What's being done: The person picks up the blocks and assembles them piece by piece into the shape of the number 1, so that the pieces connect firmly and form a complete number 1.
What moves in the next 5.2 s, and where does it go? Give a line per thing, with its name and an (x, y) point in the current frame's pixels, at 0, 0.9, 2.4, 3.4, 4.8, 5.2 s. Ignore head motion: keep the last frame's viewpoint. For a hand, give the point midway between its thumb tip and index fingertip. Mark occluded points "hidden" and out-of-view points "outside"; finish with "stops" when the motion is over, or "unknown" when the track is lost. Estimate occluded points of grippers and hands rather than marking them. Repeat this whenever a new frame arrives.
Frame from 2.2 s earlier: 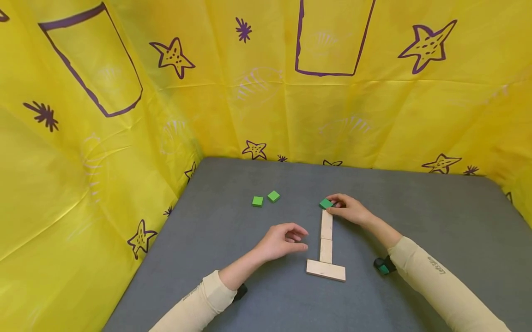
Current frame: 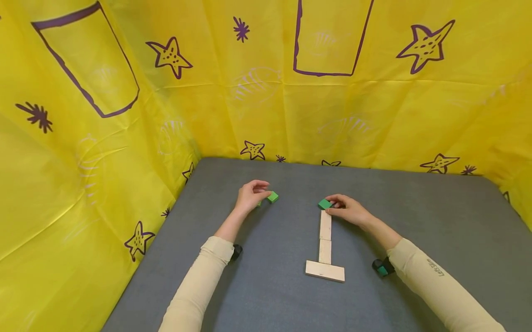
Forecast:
light green square block: (273, 196) (272, 196) (275, 196) (295, 202) (314, 207) (313, 207)
left hand: (266, 189) (271, 196) (275, 197) (295, 203) (313, 208) (314, 208)

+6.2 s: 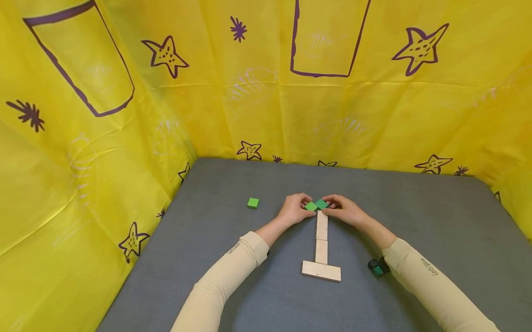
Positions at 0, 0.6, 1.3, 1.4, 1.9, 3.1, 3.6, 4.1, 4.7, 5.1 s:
left hand: (311, 208) (312, 207) (306, 205) (305, 204) (294, 200) (264, 196) (254, 195) (249, 195) (248, 200) (250, 202)

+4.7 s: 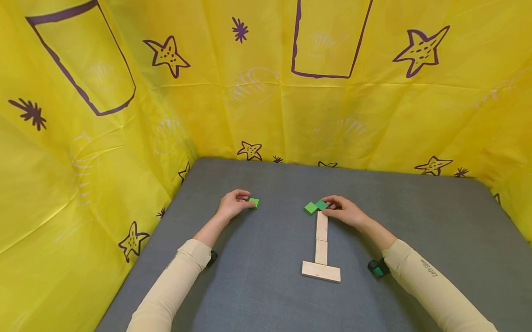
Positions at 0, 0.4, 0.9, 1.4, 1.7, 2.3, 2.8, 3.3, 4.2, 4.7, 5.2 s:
light green square block: (254, 202) (254, 202) (253, 202) (253, 202) (255, 202) (261, 202) (270, 203) (280, 204) (295, 209) (299, 210) hidden
left hand: (248, 200) (251, 202) (252, 203) (252, 203) (253, 203) (259, 203) (269, 204) (279, 206) (295, 211) (299, 212) unknown

